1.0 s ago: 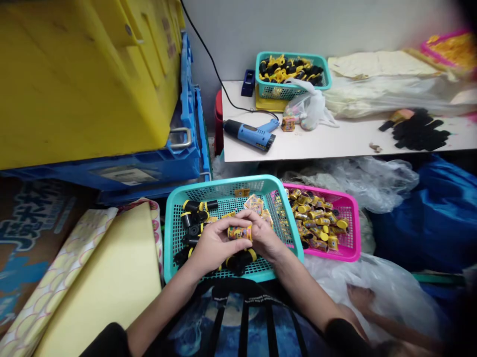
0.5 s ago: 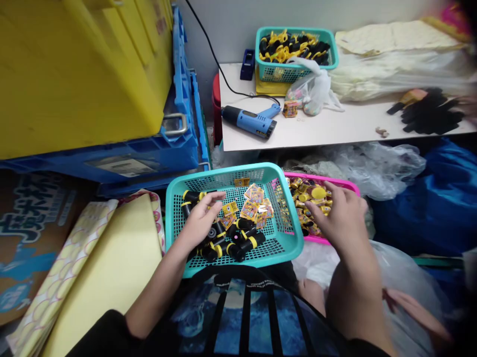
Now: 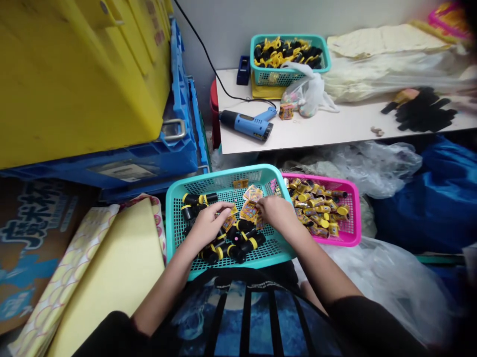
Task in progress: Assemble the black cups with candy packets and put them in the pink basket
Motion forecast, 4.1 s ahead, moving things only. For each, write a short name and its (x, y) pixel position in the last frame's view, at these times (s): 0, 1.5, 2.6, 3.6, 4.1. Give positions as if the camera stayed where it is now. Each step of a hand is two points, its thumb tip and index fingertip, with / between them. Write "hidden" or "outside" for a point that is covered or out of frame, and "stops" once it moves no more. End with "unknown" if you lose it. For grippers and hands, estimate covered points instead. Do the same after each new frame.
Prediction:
orange printed candy wrapper: (227, 215) (204, 206) (220, 215) hidden hidden
left hand: (230, 209)/(236, 207) (198, 201)/(199, 200) (233, 221)/(231, 208) (235, 210)/(238, 206) (253, 209)/(255, 200)
right hand: (258, 205)/(261, 208) (218, 235)/(213, 225) (236, 212)/(229, 206) (274, 206)/(274, 202) (263, 219)/(262, 222)

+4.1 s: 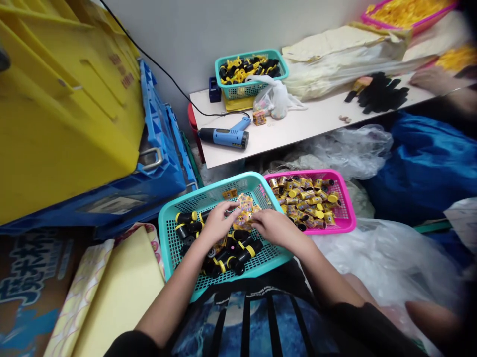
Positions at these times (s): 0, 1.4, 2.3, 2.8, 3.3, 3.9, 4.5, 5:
black cup with yellow lid: hidden hidden (238, 224) (229, 230) (235, 231) hidden hidden hidden
orange printed candy wrapper: (243, 210) (213, 223) (222, 227) (224, 231) (229, 232) hidden hidden hidden
left hand: (241, 216)/(242, 207) (204, 224)/(203, 224) (218, 226)/(216, 223) (235, 235)/(232, 221) (242, 235)/(239, 222) (225, 224)/(229, 221) (230, 220)/(229, 210) (222, 211)/(224, 214)
right hand: (253, 224)/(253, 227) (237, 242)/(235, 238) (239, 228)/(240, 217) (240, 220)/(227, 218) (248, 224)/(233, 217) (248, 218)/(249, 217) (237, 221)/(246, 227) (229, 209)/(229, 208)

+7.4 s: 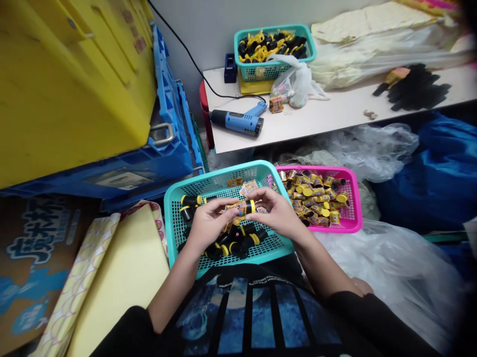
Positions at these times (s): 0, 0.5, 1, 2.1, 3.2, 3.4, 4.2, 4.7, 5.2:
black cup with yellow lid: (246, 207) (237, 215) (235, 215) hidden hidden hidden hidden hidden hidden
black cup with yellow lid: hidden hidden hidden (256, 195) (257, 197) (256, 202) (253, 202) (242, 211) (243, 216)
orange printed candy wrapper: hidden hidden hidden hidden (236, 204) (236, 205) (240, 205) (236, 212) (238, 216)
left hand: (239, 211)/(237, 201) (245, 222)/(241, 209) (246, 222)/(239, 210) (222, 205)/(224, 208) (232, 204)/(231, 200) (231, 203)/(232, 200) (235, 202)/(236, 197) (248, 218)/(245, 205) (252, 225)/(247, 208)
right hand: (245, 219)/(248, 202) (248, 210)/(234, 204) (243, 214)/(235, 206) (253, 200)/(254, 194) (262, 202)/(259, 189) (260, 206)/(257, 194) (251, 209)/(251, 196) (255, 208)/(237, 200) (255, 210)/(241, 206)

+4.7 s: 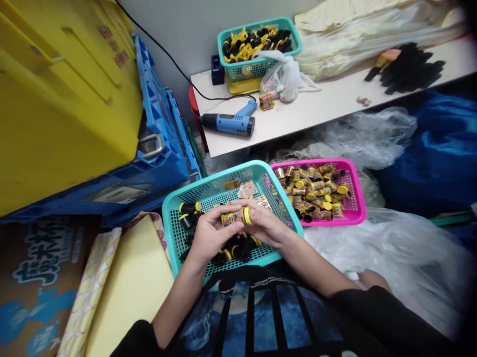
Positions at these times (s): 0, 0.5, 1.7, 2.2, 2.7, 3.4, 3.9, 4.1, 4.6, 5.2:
large teal plastic basket: (230, 219) (230, 219) (230, 219) (228, 222) (226, 227) (222, 235) stops
black cup with yellow lid: hidden hidden hidden hidden hidden hidden hidden (196, 202) (177, 208) (171, 211)
orange printed candy wrapper: hidden hidden hidden hidden (249, 203) (204, 218) (177, 219) (178, 219) (169, 218) (158, 221)
left hand: (244, 224)/(240, 211) (249, 231)/(242, 214) (205, 211)/(195, 201) (180, 232)/(167, 222) unknown
right hand: (249, 213)/(232, 206) (250, 216)/(237, 211) (329, 185)/(330, 172) (260, 200)/(257, 202) (251, 196)/(252, 197) (203, 221)/(204, 206) (213, 220)/(209, 222) (195, 211)/(194, 201) (177, 210)/(181, 200) (172, 216)/(175, 204)

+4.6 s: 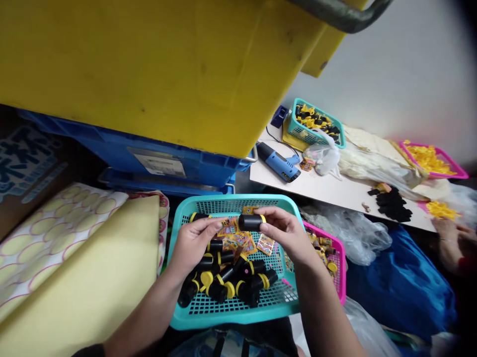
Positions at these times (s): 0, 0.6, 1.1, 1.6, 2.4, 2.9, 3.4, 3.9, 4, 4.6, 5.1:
black cup with yellow lid: (251, 222) (235, 220) (250, 243) (283, 268) (286, 297) (285, 287) (346, 261) hidden hidden hidden hidden
orange printed candy wrapper: (228, 225) (215, 222) (229, 241) (262, 268) (282, 297) (278, 284) hidden hidden hidden hidden hidden
orange printed candy wrapper: hidden hidden hidden hidden hidden hidden hidden hidden hidden (252, 253) (223, 239)
left hand: (222, 222)/(225, 218) (228, 228)/(227, 212) (240, 249)/(241, 226) (277, 281)/(274, 259) (298, 316)/(291, 288) (288, 288)/(278, 273) (245, 259)/(237, 240) (223, 258)/(227, 253) (227, 257)/(229, 252) (257, 262)/(240, 251) (227, 246)/(218, 242)
right hand: (258, 227)/(254, 216) (239, 227)/(239, 214) (259, 244)/(255, 240) (288, 281)/(286, 261) (307, 300)/(279, 276) (295, 307)/(290, 267) (343, 263)/(343, 249) (247, 242)/(248, 244) (248, 241)/(250, 244) (255, 252)/(259, 262) (232, 240)/(229, 248)

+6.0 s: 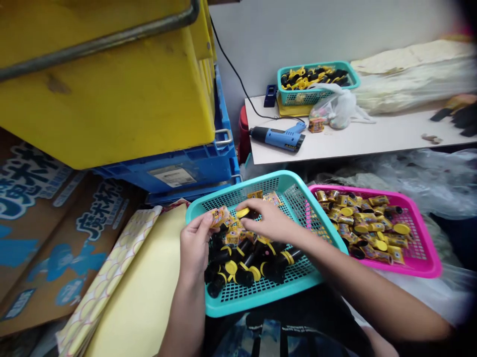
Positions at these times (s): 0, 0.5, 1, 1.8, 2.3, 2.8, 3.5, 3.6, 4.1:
black cup with yellow lid: (247, 212) (261, 213) (255, 223) (261, 230) (272, 229) (370, 199) hidden hidden hidden
orange printed candy wrapper: (219, 217) (238, 217) (249, 224) (255, 230) (271, 229) (368, 199) hidden hidden hidden
left hand: (214, 213)/(216, 211) (232, 213)/(233, 209) (257, 230)/(250, 216) (259, 233)/(255, 218) (263, 229)/(258, 219) (236, 223)/(237, 214) (218, 217)/(218, 214) (215, 215)/(216, 214) (223, 214)/(215, 204)
right hand: (243, 225)/(237, 215) (266, 217)/(265, 206) (262, 229)/(258, 214) (268, 243)/(259, 217) (280, 237)/(269, 217) (371, 198)/(367, 185) (232, 222)/(230, 219) (230, 216)/(229, 218) (223, 210)/(233, 220)

